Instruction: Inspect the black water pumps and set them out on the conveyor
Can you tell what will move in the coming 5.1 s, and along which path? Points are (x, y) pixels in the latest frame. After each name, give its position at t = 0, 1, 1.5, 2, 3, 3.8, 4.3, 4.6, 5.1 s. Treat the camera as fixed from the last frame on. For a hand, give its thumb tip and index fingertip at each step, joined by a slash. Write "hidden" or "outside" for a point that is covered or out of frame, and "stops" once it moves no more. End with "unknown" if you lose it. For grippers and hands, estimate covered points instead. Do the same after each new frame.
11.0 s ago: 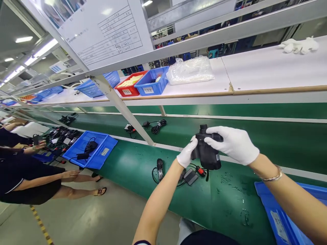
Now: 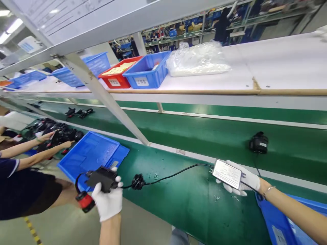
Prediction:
black water pump with cord and adapter: (259, 144) (235, 133) (222, 130) (208, 126) (183, 124) (169, 109) (168, 108) (169, 108) (164, 108)
left hand: (103, 181)/(108, 169) (174, 132)/(179, 129) (171, 129)/(177, 126) (171, 125)/(176, 127) (176, 118)/(182, 120) (187, 129)/(191, 126) (187, 132)/(191, 129) stops

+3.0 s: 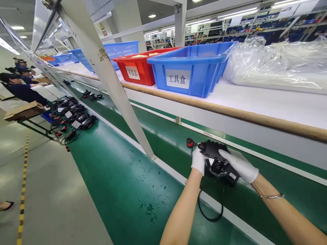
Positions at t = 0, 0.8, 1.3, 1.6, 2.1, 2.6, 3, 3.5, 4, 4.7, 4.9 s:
black water pump with cord and adapter: (227, 174) (241, 162) (240, 159) (239, 157) (223, 151) (202, 143) (182, 142) (175, 142) (168, 142) stops
left hand: (203, 143)/(210, 148) (241, 194)/(238, 177) (241, 202)/(239, 186) (237, 201)/(240, 190) (240, 201)/(238, 185) (181, 179)/(173, 167) (171, 161)/(168, 161) (192, 176)/(191, 177) (169, 182)/(167, 179) unknown
right hand: (216, 148)/(214, 154) (285, 177)/(254, 185) (293, 183)/(257, 192) (293, 183)/(254, 191) (289, 182)/(253, 188) (276, 195)/(253, 189) (231, 150)/(232, 148) unknown

